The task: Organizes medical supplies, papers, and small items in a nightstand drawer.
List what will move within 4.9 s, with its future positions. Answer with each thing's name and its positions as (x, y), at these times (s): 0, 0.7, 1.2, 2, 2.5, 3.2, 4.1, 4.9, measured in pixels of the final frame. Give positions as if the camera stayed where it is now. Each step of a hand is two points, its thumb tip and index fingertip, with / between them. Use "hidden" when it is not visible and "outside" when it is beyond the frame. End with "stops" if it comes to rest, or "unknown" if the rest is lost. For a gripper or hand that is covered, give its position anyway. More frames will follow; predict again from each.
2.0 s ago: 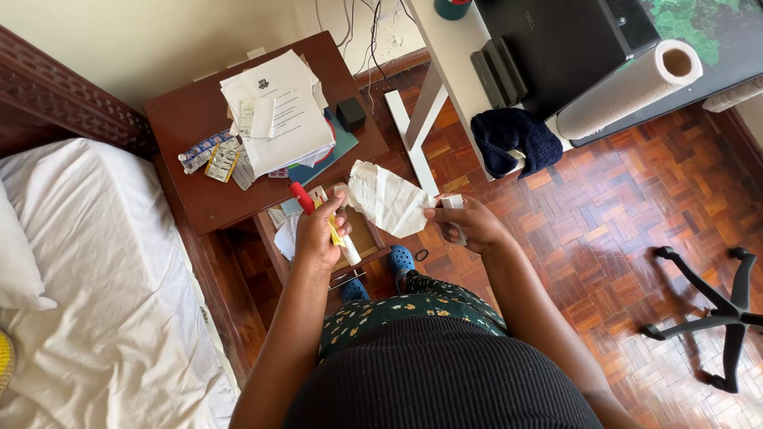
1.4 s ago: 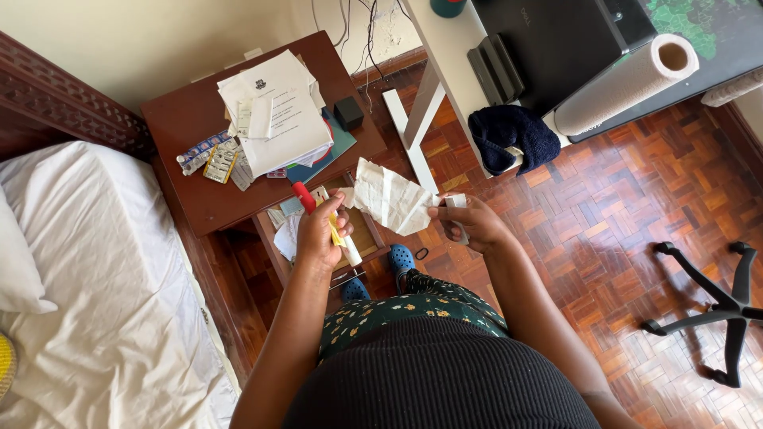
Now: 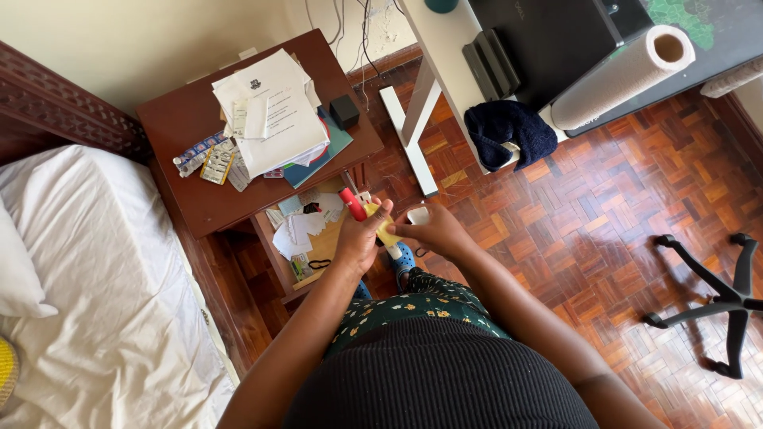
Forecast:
red marker and white tube bundle: (368, 223) (367, 225) (377, 220) (366, 225) (373, 224) (354, 227) (352, 229) (344, 233)
small yellow wrapper: (381, 224) (401, 206) (380, 295) stops
folded white paper slip: (417, 216) (438, 212) (452, 205) (403, 204) (406, 206) (389, 200) (374, 205) (387, 219)
left hand: (384, 205)/(378, 203) (387, 211)/(380, 207) (390, 209)/(391, 189) (389, 208)/(385, 205) (399, 212)/(392, 228) (368, 206)/(366, 209) (364, 200)/(369, 213) (373, 216)/(365, 215)
right hand: (392, 231)/(401, 232) (418, 213)/(420, 205) (429, 202)/(433, 203) (427, 200)/(418, 211) (419, 199)/(415, 204) (416, 212)/(420, 219) (391, 231)/(380, 205) (401, 206)/(394, 212)

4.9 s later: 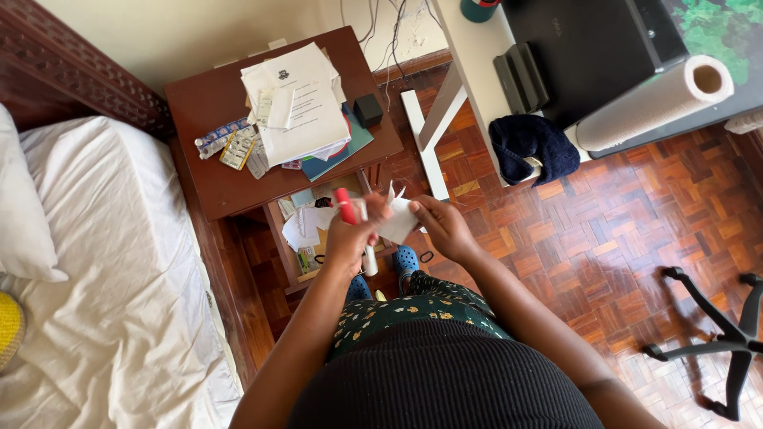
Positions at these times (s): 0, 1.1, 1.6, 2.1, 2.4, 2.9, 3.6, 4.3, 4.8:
red marker and white tube bundle: (356, 228) (318, 281) (302, 281) (369, 238) (400, 237) (382, 253) (319, 272) stops
folded white paper slip: (399, 219) hidden hidden (408, 242) (434, 245) (396, 239) (332, 258) (325, 262) (325, 259)
black hair tie: (321, 259) (321, 259) (330, 252) (407, 229) (439, 234) (433, 228) (433, 228) hidden hidden
left hand: (388, 214)/(379, 213) (309, 260)/(322, 264) (293, 264)/(305, 266) (378, 229)/(378, 227) (412, 229)/(411, 228) (393, 239)/(389, 244) (322, 260)/(315, 258) (315, 263)/(307, 262) (315, 260)/(307, 262)
right hand: (415, 207)/(406, 213) (340, 241)/(349, 240) (330, 254)/(333, 249) (400, 221)/(401, 224) (439, 219)/(435, 227) (400, 215)/(394, 224) (337, 198)/(346, 190) (339, 193)/(339, 180) (336, 205)/(333, 211)

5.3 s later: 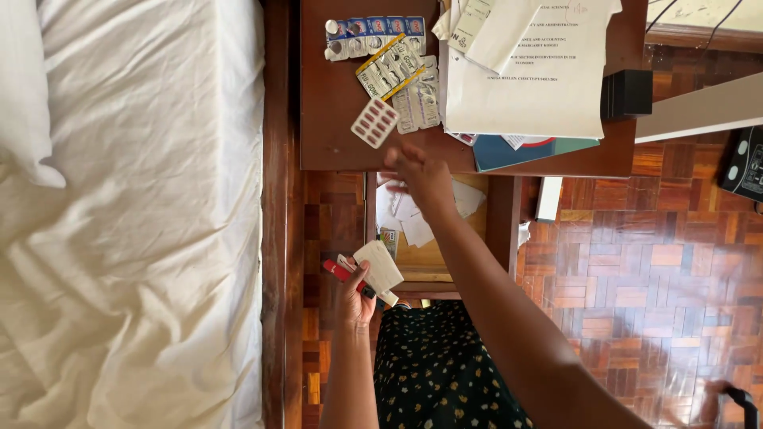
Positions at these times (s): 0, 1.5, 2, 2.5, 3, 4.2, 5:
red marker and white tube bundle: (356, 281) (386, 271) (380, 267) (378, 272) (380, 261) (359, 267) (355, 271)
black card with white print: hidden (449, 222) (387, 265) (384, 271) (389, 271) hidden hidden
small passport photo: hidden (418, 207) (418, 207) (415, 207) (395, 236) hidden hidden
laminated ID card: (389, 242) (389, 242) (389, 242) (389, 242) (389, 242) (372, 236) (376, 251)
left hand: (363, 265)/(354, 258) (398, 260)/(391, 252) (388, 256)/(385, 250) (387, 264)/(389, 257) (399, 247)/(379, 242) (376, 252)/(359, 250) (368, 256)/(354, 254)
right hand: (397, 155)/(398, 148) (451, 225)/(456, 223) (407, 241)/(402, 237) (417, 221)/(429, 196) (400, 247)/(405, 247) (371, 239)/(375, 220) (374, 254)/(378, 250)

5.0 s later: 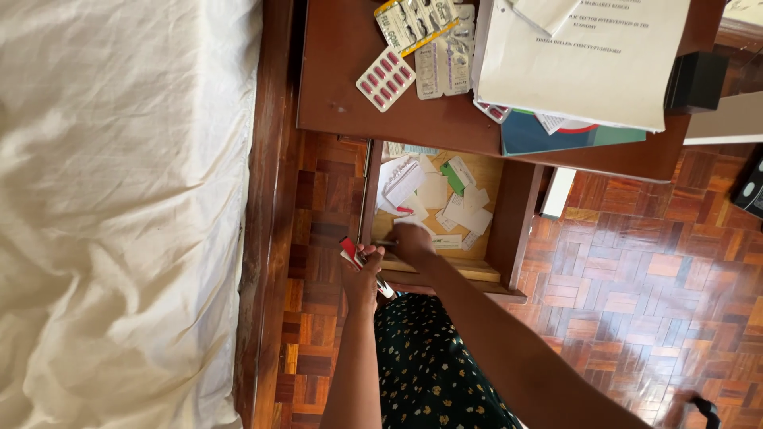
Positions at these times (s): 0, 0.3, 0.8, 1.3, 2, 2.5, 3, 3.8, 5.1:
red marker and white tube bundle: (364, 265) (369, 271) (225, 324) outside (321, 266) (370, 262) (376, 239) (371, 250) (386, 241)
black card with white print: hidden hidden (250, 322) hidden hidden hidden hidden hidden (388, 245)
laminated ID card: (385, 243) (404, 252) (236, 298) outside stops
small red clip: (404, 211) (404, 211) (404, 211) (404, 211) (404, 211) (404, 204) (397, 236) hidden hidden
green and white card: (458, 175) (458, 175) (458, 175) (458, 175) (458, 175) (458, 175) (458, 175) (445, 170) (421, 228)
left hand: (380, 249)/(364, 246) (379, 253)/(372, 252) (241, 301)/(212, 299) outside (339, 283)/(331, 261) (386, 256)/(382, 243) (392, 227)/(384, 223) (385, 239)/(377, 232) (403, 233)/(395, 225)
right hand: (384, 247)/(388, 242) (416, 265)/(411, 257) (270, 318)/(254, 305) outside/(27, 292) (390, 261)/(392, 246) (402, 212)/(403, 205) (394, 240)/(393, 232) (437, 184)/(463, 168) (487, 183)/(491, 164)

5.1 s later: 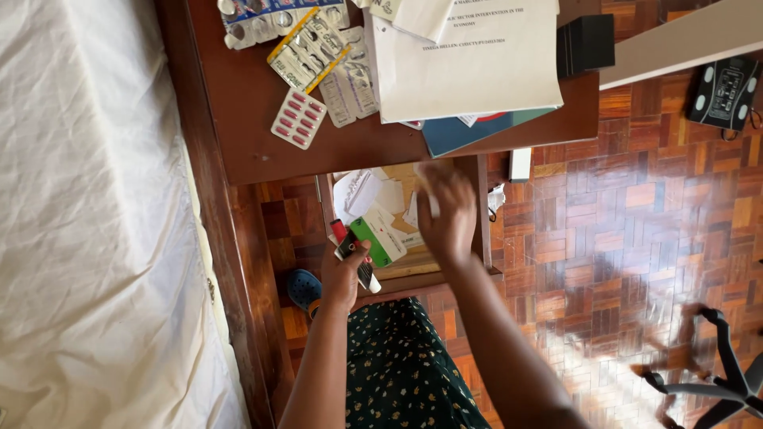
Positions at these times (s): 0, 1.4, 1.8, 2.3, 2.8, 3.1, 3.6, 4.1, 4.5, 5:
red marker and white tube bundle: (354, 255) (357, 254) (361, 255) (352, 253) (301, 291) (185, 362) outside (280, 343) (352, 303) (362, 274)
black card with white print: (356, 259) (357, 260) (359, 259) (353, 261) (258, 322) (193, 363) outside (279, 347) (353, 304) (365, 276)
green and white card: (378, 238) (383, 239) (388, 245) (383, 246) (335, 283) (230, 324) outside outside stops
small green and white SIM card holder: hidden (417, 231) (406, 240) (395, 240) (341, 277) hidden hidden hidden hidden hidden
white card with green lettering: (417, 236) (417, 236) (417, 236) (417, 236) (417, 236) (417, 236) (417, 236) (417, 224) (417, 216) (418, 207)
left hand: (368, 244)/(359, 238) (370, 244)/(360, 230) (376, 249)/(367, 234) (372, 251)/(364, 234) (324, 290)/(312, 270) (193, 342)/(173, 337) outside (285, 324)/(273, 315) (359, 286)/(351, 277) (372, 259)/(361, 252)
right hand: (423, 185)/(422, 165) (423, 243)/(433, 229) (413, 250)/(412, 220) (402, 249)/(403, 236) (345, 288)/(347, 282) (232, 329)/(231, 314) outside (392, 248)/(395, 233) (415, 238)/(413, 227) (428, 211)/(429, 203)

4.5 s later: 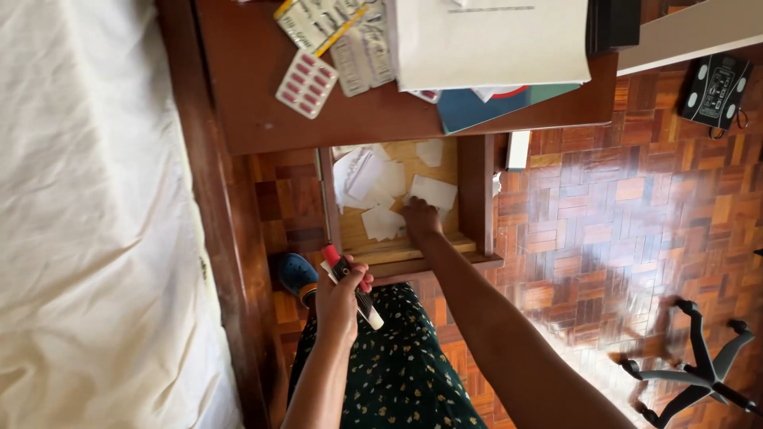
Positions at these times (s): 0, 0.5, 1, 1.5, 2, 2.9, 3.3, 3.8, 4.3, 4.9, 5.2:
red marker and white tube bundle: (352, 286) (362, 257) (365, 241) (370, 259) (400, 270) (340, 269) (334, 270) (322, 272) (310, 276) (332, 268) (335, 270)
black card with white print: (353, 287) (365, 259) (366, 242) (373, 261) (399, 274) (341, 270) (335, 271) (323, 274) (311, 279) (333, 271) (337, 276)
white card with green lettering: (417, 202) (419, 192) (390, 226) (399, 249) (503, 133) stops
bunch of white paper slips: (359, 175) (359, 175) (359, 175) (359, 175) (359, 175) (359, 175) (359, 175) (359, 174) (375, 193) (399, 231) (358, 260)
left hand: (360, 268)/(352, 259) (373, 241)/(361, 234) (381, 228)/(368, 221) (390, 246)/(377, 234) (413, 264)/(409, 251) (349, 261)/(342, 247) (343, 259)/(335, 246) (331, 263)/(321, 250) (318, 268)/(309, 254) (342, 258)/(334, 245) (344, 258)/(339, 237)
right hand: (413, 224)/(412, 213) (429, 196)/(431, 188) (392, 226)/(404, 236) (404, 269)/(397, 268) (469, 265)/(458, 259) (419, 197)/(428, 166) (360, 225)/(390, 203) (373, 198)/(364, 203) (361, 209)/(360, 202) (415, 226)/(417, 223) (370, 259)/(362, 247)

